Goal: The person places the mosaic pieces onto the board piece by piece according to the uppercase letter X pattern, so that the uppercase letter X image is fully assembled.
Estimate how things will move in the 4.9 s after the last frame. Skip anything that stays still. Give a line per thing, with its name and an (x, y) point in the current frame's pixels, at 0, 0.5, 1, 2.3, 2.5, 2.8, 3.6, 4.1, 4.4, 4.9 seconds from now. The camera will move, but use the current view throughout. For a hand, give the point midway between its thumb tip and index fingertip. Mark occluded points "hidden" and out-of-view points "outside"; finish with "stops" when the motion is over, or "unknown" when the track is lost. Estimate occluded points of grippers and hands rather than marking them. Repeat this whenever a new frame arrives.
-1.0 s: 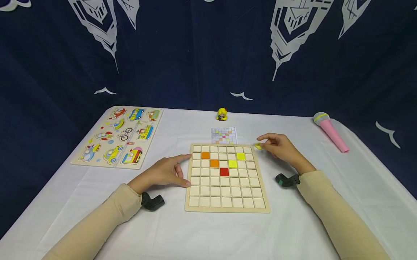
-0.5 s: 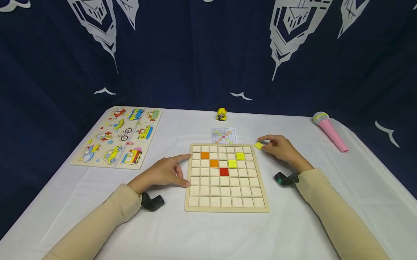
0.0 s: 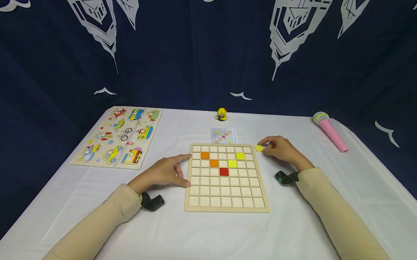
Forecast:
yellow square tile: (259, 148) (259, 149) (253, 148) (228, 163) (224, 166) (219, 172) (215, 180) stops
right hand: (265, 149) (265, 151) (259, 151) (235, 165) (232, 168) (228, 174) (222, 182) (227, 176) (239, 168) (261, 151)

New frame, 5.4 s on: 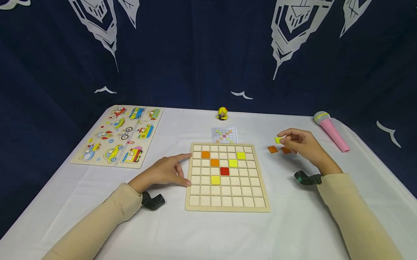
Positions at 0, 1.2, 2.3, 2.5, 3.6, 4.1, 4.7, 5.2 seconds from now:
orange square tile: (285, 150) (286, 150) (269, 154) (263, 156) (239, 173) (236, 180) stops
right hand: (283, 140) (292, 151) (275, 155) (268, 159) (246, 175) (243, 182) (249, 171) (270, 149)

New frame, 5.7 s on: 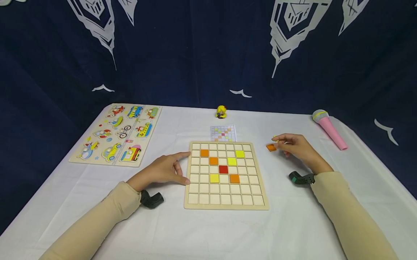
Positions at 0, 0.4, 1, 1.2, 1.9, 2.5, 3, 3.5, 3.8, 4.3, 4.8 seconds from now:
yellow square tile: (277, 138) (277, 138) (276, 137) (278, 139) (277, 141) (270, 138) (255, 141) (238, 152) (230, 161) (215, 175) (206, 186)
right hand: (278, 143) (277, 146) (278, 146) (282, 141) (284, 142) (276, 140) (262, 143) (246, 155) (237, 164) (224, 178) (214, 188)

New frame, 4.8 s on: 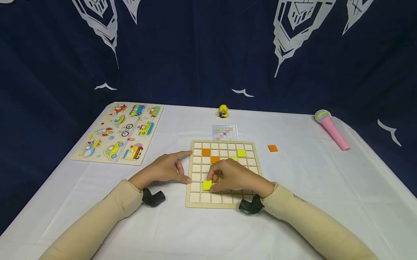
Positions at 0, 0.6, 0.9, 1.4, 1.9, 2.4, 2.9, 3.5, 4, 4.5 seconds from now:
orange square tile: (273, 148) (273, 148) (273, 148) (273, 148) (273, 148) (273, 148) (273, 148) (272, 151) (263, 155) (253, 170)
right hand: (215, 187) (219, 180) (232, 171) (250, 154) (270, 138) (282, 139) (280, 147) (279, 153) (270, 158) (262, 171)

